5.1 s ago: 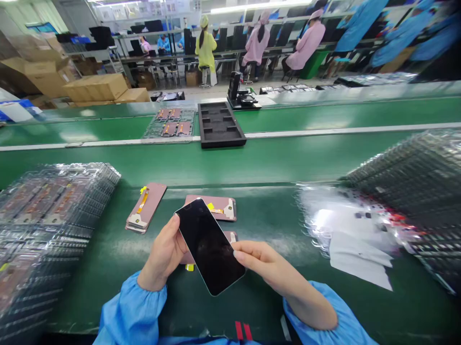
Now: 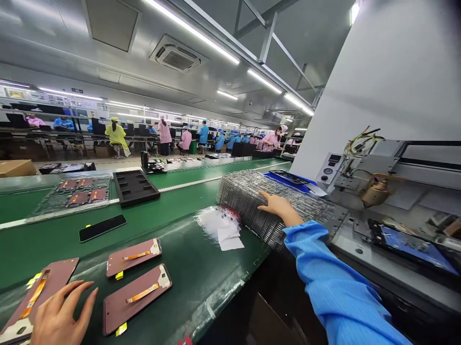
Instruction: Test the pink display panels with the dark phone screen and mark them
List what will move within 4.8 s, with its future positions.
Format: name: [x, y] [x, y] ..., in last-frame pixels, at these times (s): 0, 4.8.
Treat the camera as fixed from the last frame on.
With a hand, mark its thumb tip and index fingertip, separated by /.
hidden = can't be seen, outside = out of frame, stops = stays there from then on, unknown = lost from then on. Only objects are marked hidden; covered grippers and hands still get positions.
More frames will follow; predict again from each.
right hand: [260, 205]/[264, 197] [184, 227]/[169, 239]

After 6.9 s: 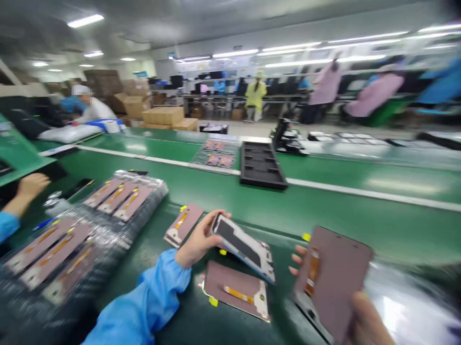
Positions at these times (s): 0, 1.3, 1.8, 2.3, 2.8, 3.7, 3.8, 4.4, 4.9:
pink-backed display panel: [331, 283] [260, 255] [260, 255] [255, 256] [256, 256] [261, 255] [262, 254] [249, 252] [261, 231]
black and silver phone frame: [243, 247] [248, 262] [249, 260] [250, 263] [250, 262] [256, 261] [257, 259] [248, 254] [260, 234]
left hand: [223, 240]/[225, 212] [235, 278]/[243, 236] [235, 273]/[242, 234] [240, 284]/[244, 238] [241, 283]/[245, 239] [241, 289]/[247, 241] [242, 289]/[249, 240] [221, 232]/[231, 236] [247, 275]/[246, 277]
right hand: [344, 282]/[312, 249] [256, 300]/[255, 261] [261, 298]/[258, 260] [249, 297]/[249, 261] [248, 298]/[248, 261] [248, 301]/[247, 261] [248, 301]/[248, 262] [270, 271]/[249, 260] [274, 264]/[262, 257]

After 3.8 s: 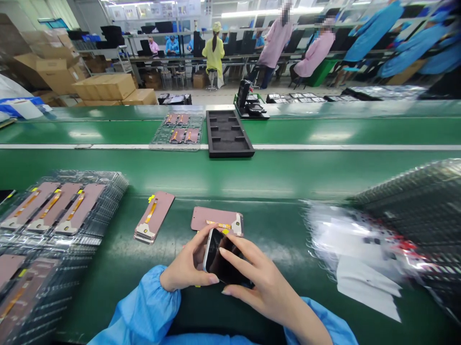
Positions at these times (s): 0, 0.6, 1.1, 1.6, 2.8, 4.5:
pink-backed display panel: [230, 260] [218, 250] [229, 220] [230, 217] [236, 181] [236, 181]
black and silver phone frame: [226, 263] [218, 252] [229, 222] [231, 219] [237, 182] [237, 182]
left hand: [218, 284]/[220, 224] [191, 223]/[202, 223] [223, 261]/[223, 260] [221, 250]/[213, 263] [208, 239]/[209, 243] [131, 200]/[127, 196]
right hand: [227, 287]/[221, 250] [243, 249]/[223, 242] [246, 240]/[234, 235] [250, 238]/[236, 230] [267, 180]/[273, 176] [253, 197]/[252, 196]

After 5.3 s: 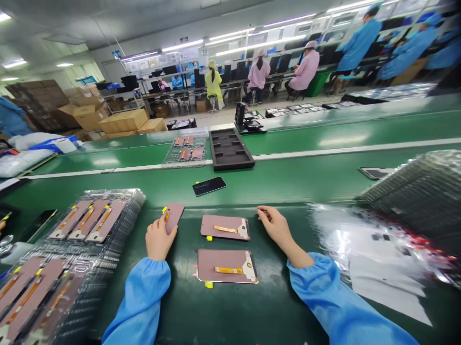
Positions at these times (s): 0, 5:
left hand: [174, 226]/[165, 216] [150, 238]/[150, 225]

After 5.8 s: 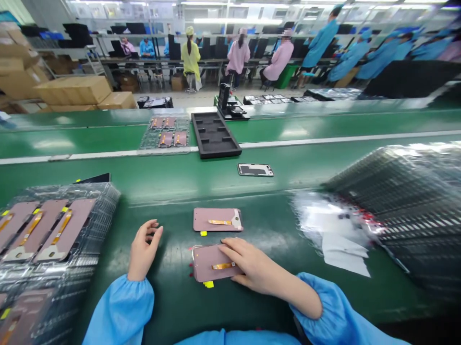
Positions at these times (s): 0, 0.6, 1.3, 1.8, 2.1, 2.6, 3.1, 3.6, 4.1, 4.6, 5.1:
pink-backed display panel: [218, 219] [212, 216] [268, 195] [263, 195] [267, 197] [284, 210] [242, 230] [235, 244] stops
black and silver phone frame: [256, 170] [256, 170] [236, 164] [226, 161] [217, 155] [228, 217] [235, 254] [231, 248] stops
left hand: [161, 228]/[157, 222] [189, 193]/[183, 190] unknown
right hand: [237, 275]/[220, 250] [217, 228]/[214, 219] [284, 191]/[269, 183] [283, 190]/[261, 188] [292, 189]/[259, 187] [299, 219]/[279, 198] [254, 258]/[242, 224] [238, 269]/[230, 235] stops

